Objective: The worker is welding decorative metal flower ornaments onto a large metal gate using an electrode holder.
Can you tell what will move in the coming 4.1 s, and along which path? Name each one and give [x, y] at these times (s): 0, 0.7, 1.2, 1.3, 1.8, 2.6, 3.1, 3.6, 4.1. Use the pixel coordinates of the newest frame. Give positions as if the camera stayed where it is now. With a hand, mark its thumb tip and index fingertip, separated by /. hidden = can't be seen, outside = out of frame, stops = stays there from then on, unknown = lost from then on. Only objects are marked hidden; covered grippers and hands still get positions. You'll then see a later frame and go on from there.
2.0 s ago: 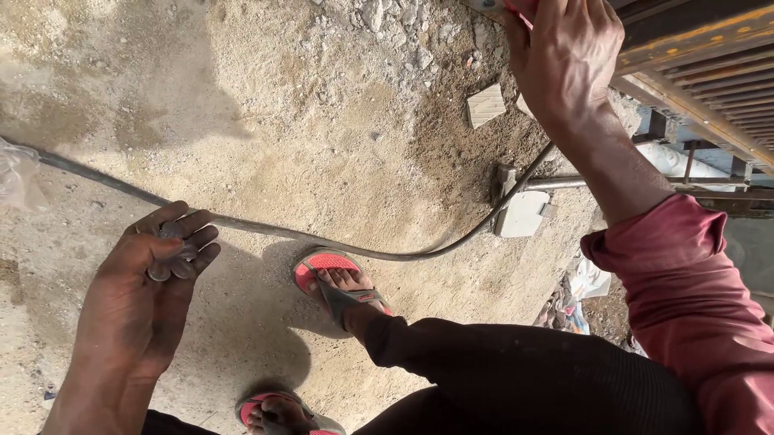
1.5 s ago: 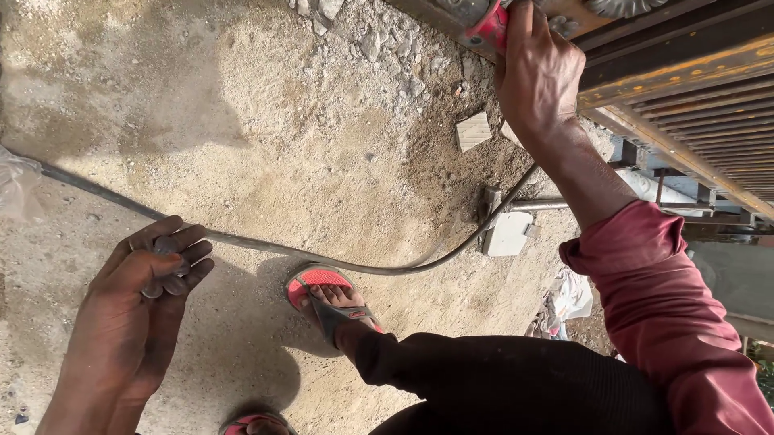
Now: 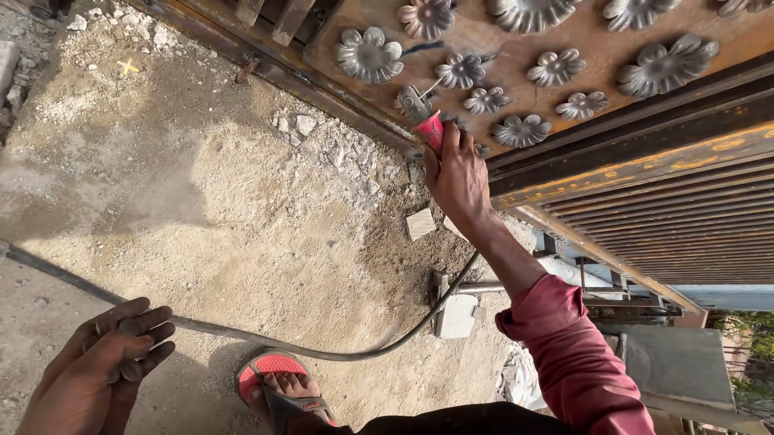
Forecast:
red electrode holder with cable: [431, 128] [420, 127] [424, 130] [424, 127] [431, 130] [426, 129] [405, 145] [369, 162] [381, 186]
bunch of small round metal pieces: [126, 356] [119, 358] [118, 352] [113, 354] [112, 353] [115, 352] [109, 355] [103, 364] [81, 363]
left hand: [137, 335]/[134, 312] [134, 328]/[126, 311] [135, 324]/[127, 309] [134, 326]/[131, 309] [134, 325]/[129, 305] [132, 325]/[134, 302] [132, 332]/[132, 307] [123, 334]/[121, 312] [98, 334]/[92, 316]
right hand: [430, 147]/[454, 120] [421, 147]/[441, 127] [423, 147]/[441, 142] [421, 144]/[437, 144] [429, 149]/[448, 142] [423, 147]/[442, 135] [409, 171]/[418, 165] [378, 188]/[392, 154] [376, 231]/[395, 164]

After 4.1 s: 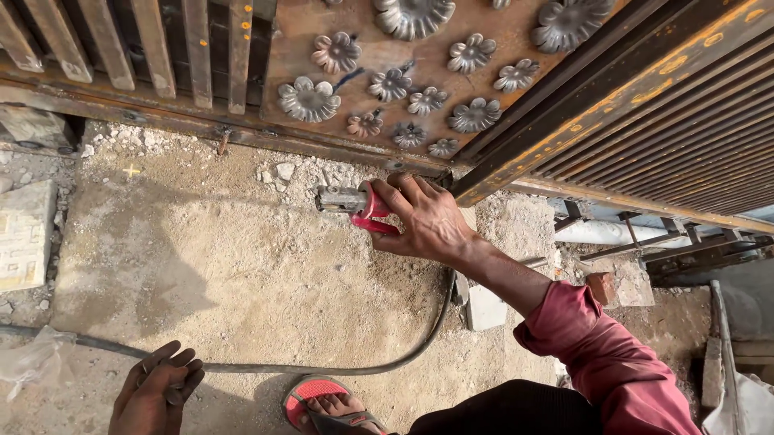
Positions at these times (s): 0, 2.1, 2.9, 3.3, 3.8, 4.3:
red electrode holder with cable: [369, 203] outside hidden hidden outside hidden
left hand: [177, 365]/[174, 351] outside unknown
right hand: [375, 243]/[376, 181] [711, 77]/outside unknown

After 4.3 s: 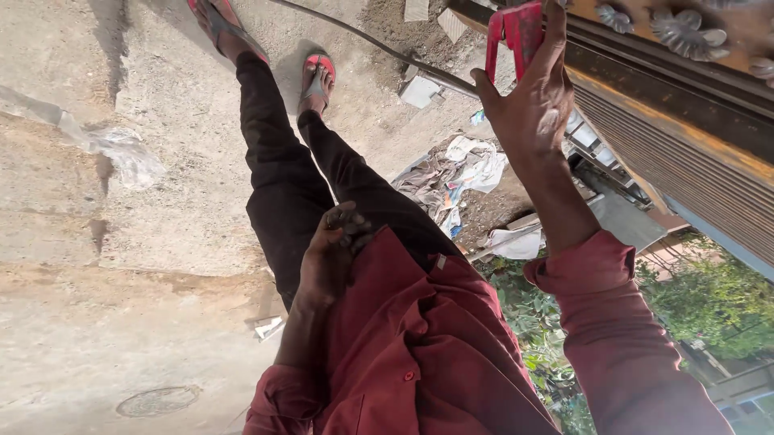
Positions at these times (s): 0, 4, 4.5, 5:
red electrode holder with cable: [516, 30] outside outside [499, 81]
right hand: [477, 77]/[551, 14] [497, 28]/outside [494, 32]/outside [469, 112]/[516, 68]

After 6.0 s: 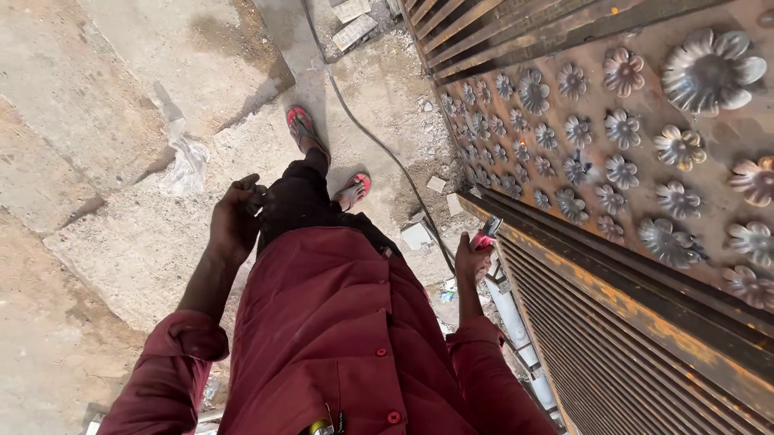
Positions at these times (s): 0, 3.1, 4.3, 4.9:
red electrode holder with cable: [485, 238] hidden [361, 196] [325, 191]
left hand: [251, 194]/[260, 179] outside outside outside

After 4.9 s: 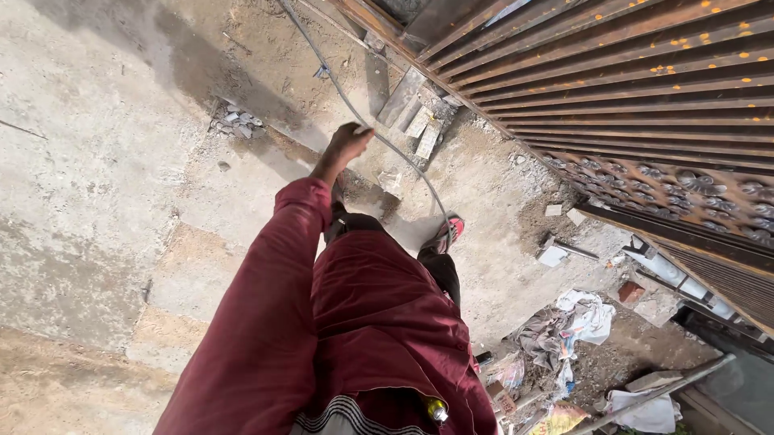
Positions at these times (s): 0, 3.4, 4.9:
red electrode holder with cable: [480, 360] [492, 348] [604, 369]
long welding rod: hidden outside [539, 304]
left hand: [372, 132]/[365, 132] outside [512, 304]/[515, 294]
right hand: [468, 385]/[478, 401] [475, 363]/[484, 373] [585, 382]/[594, 356]

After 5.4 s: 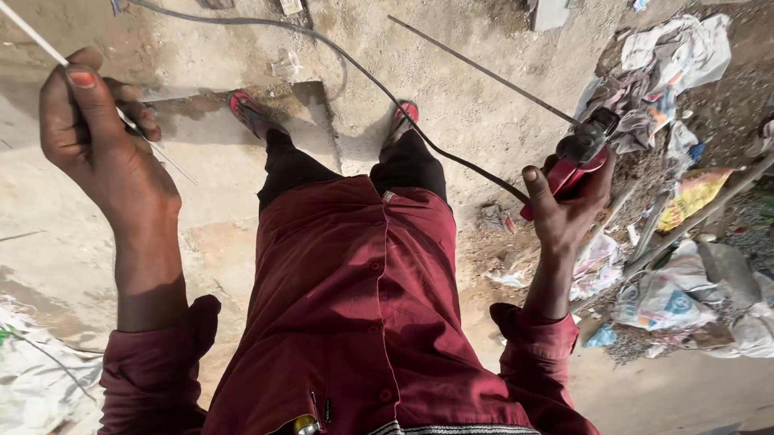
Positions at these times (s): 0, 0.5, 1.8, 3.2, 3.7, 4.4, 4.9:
red electrode holder with cable: [574, 160] [526, 80] outside [395, 7] [392, 6] [389, 10] [377, 30]
long welding rod: [484, 70] [477, 16] outside outside outside outside outside
long welding rod: [94, 89] [273, 162] [396, 148] [423, 170] stops
left hand: [85, 80]/[108, 68] [275, 167]/[292, 164] [404, 156]/[419, 152] [420, 162]/[435, 162] stops
right hand: [525, 168]/[582, 141] [468, 113]/[552, 40] outside [407, 24]/outside [404, 19]/outside [406, 23]/outside [386, 23]/[363, 12]

